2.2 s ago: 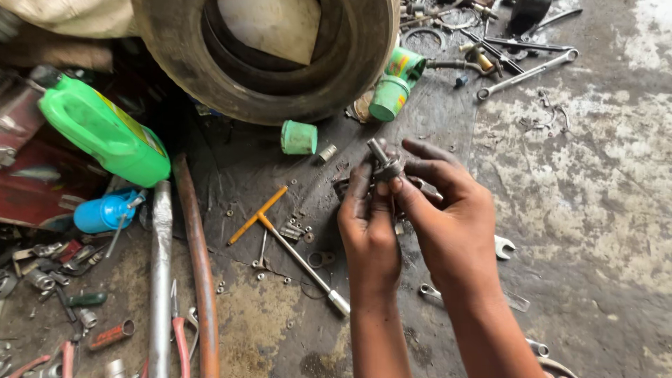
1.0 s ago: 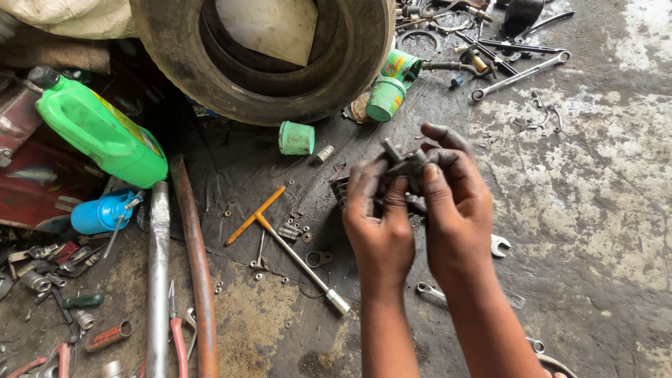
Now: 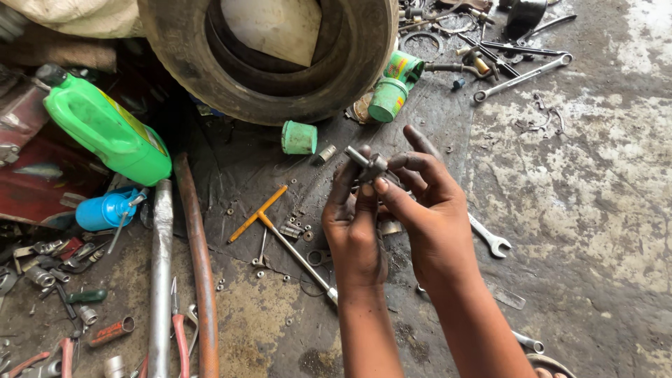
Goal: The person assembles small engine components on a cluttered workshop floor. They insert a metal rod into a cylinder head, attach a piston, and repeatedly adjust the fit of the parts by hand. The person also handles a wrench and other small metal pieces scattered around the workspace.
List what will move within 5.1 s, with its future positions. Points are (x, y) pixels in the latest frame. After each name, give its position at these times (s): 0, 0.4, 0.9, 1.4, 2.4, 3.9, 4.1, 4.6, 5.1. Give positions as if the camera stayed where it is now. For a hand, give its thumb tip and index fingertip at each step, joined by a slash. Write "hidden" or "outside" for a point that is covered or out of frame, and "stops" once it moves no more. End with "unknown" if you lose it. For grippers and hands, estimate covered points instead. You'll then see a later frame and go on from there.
small flanged cylindrical metal engine part: (374, 169) (365, 173) (310, 207) (385, 170) (357, 188) (386, 179) (386, 178) (371, 184) (361, 189)
flat grey metal scraper blade: (504, 295) (504, 295) (504, 295) (500, 281) (405, 178) (478, 122) (477, 122) (440, 147) (422, 168)
left hand: (369, 181)/(366, 155) (359, 184)/(359, 163) (308, 200)/(312, 194) (384, 165)/(378, 155) (338, 186)/(353, 169) (384, 186)/(383, 164) (382, 187)/(381, 166) (362, 190)/(369, 177) (350, 190)/(356, 175)
right hand: (382, 185)/(389, 164) (371, 191)/(374, 179) (484, 287)/(504, 274) (476, 293)/(493, 289) (407, 193)/(400, 168) (421, 193)/(426, 185) (411, 190)/(422, 178) (397, 199)/(410, 192) (387, 209)/(397, 204)

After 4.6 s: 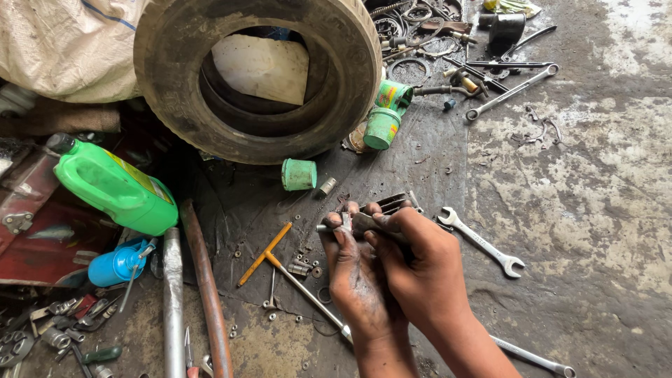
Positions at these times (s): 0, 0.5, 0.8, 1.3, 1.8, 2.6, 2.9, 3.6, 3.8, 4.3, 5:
small flanged cylindrical metal engine part: (346, 226) (338, 229) (342, 227) (345, 222) (347, 218) (365, 221) (368, 218) (346, 223) (347, 223) (352, 229) (359, 216)
flat grey metal scraper blade: (371, 225) (367, 234) (362, 229) (365, 223) (377, 227) hidden hidden (466, 368) stops
left hand: (337, 233)/(344, 218) (326, 233)/(334, 215) (326, 230)/(340, 214) (328, 230)/(340, 210) (325, 228)/(342, 207) (350, 227)/(365, 200) (354, 222)/(372, 193) (320, 222)/(346, 203) (321, 222)/(347, 202) (343, 218)/(349, 208) (357, 205)/(353, 189)
right hand: (374, 238)/(386, 230) (367, 249)/(375, 243) (376, 238)/(387, 232) (377, 232)/(387, 229) (380, 239)/(382, 232) (379, 235)/(381, 209) (382, 228)/(382, 211) (414, 210)/(425, 226) (385, 225)/(387, 199) (361, 241)/(361, 215) (382, 204)/(369, 183)

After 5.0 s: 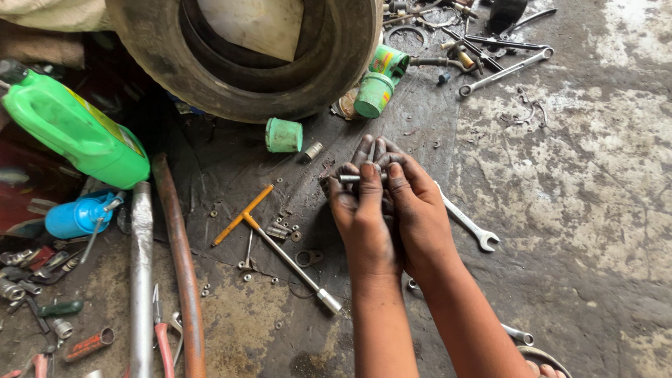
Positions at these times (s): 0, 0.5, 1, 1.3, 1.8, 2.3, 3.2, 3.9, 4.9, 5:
small flanged cylindrical metal engine part: (368, 177) (390, 179) (355, 181) (356, 171) (364, 170) (396, 181) (383, 187) (369, 199) (366, 206) (364, 204)
left hand: (370, 164)/(365, 150) (405, 172)/(378, 170) (359, 175)/(342, 174) (335, 175)/(343, 146) (352, 178)/(360, 154) (389, 189)/(400, 162) (358, 187)/(381, 164) (351, 204)/(371, 192) (338, 201)/(364, 186) (337, 200)/(362, 186)
right hand: (393, 167)/(379, 146) (403, 165)/(389, 143) (382, 181)/(365, 181) (380, 180)/(366, 172) (381, 183)/(383, 165) (407, 181)/(384, 171) (414, 180)/(390, 181) (385, 185)/(370, 181) (382, 192)/(363, 185) (381, 193)/(364, 183)

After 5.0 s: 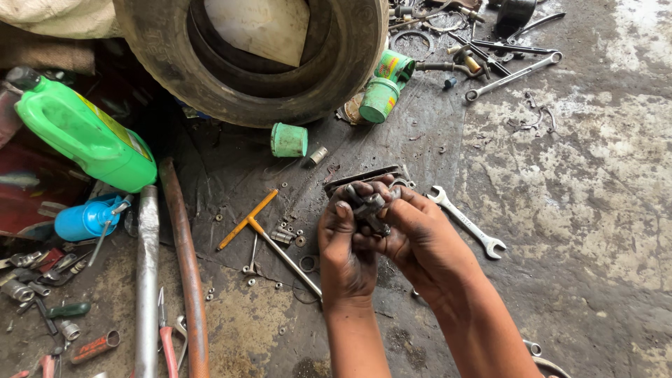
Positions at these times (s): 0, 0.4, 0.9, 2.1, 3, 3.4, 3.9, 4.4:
small flanged cylindrical metal engine part: (368, 208) (365, 206) (365, 193) (377, 193) (383, 182) (384, 183) (389, 181) (392, 183)
left hand: (341, 204)/(366, 190) (331, 199)/(362, 187) (337, 194)/(366, 176) (345, 197)/(362, 180) (357, 191)/(372, 176) (369, 190)/(371, 179) (378, 188)/(371, 179) (384, 187)/(374, 181)
right hand: (385, 197)/(368, 187) (385, 195)/(375, 189) (385, 205)/(378, 188) (375, 210)/(394, 181) (386, 206)/(402, 178) (389, 202)/(391, 170) (399, 197)/(405, 167) (402, 199)/(408, 173)

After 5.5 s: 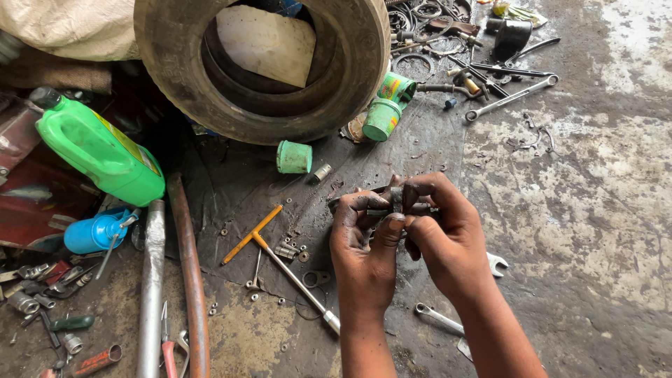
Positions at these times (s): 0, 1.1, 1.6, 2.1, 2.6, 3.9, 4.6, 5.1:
small flanged cylindrical metal engine part: (397, 204) (397, 201) (386, 212) (384, 210) (387, 210) (370, 210) (369, 199) (373, 198)
left hand: (401, 214)/(385, 204) (390, 207)/(379, 200) (365, 202)/(371, 201) (358, 200)/(368, 196) (351, 199)/(363, 195) (345, 205)/(348, 163) (342, 196)/(352, 160) (349, 191)/(362, 158)
right hand: (412, 220)/(403, 194) (406, 222)/(431, 201) (398, 221)/(399, 203) (402, 204)/(398, 202) (438, 197)/(412, 172) (382, 227)/(381, 212) (372, 229)/(381, 203) (383, 226)/(385, 206)

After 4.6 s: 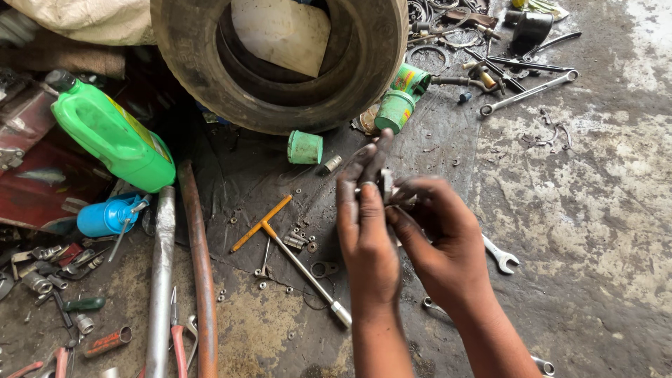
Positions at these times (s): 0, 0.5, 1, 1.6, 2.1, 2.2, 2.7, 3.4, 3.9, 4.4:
small flanged cylindrical metal engine part: (386, 188) (390, 187) (401, 187) (411, 179) (407, 184) (405, 184) (401, 185) (408, 184) (374, 187) (412, 195)
left hand: (360, 184)/(370, 149) (367, 179)/(381, 146) (374, 178)/(381, 148) (395, 186)/(383, 156) (387, 182)/(389, 148) (384, 183)/(385, 150) (385, 185)/(374, 137) (392, 181)/(386, 135) (345, 183)/(336, 146) (402, 190)/(404, 175)
right hand: (389, 219)/(398, 193) (399, 216)/(402, 196) (412, 209)/(425, 184) (426, 191)/(422, 184) (433, 189)/(420, 168) (431, 190)/(418, 179) (413, 207)/(415, 189) (427, 198)/(423, 200) (466, 188)/(495, 128) (433, 181)/(417, 195)

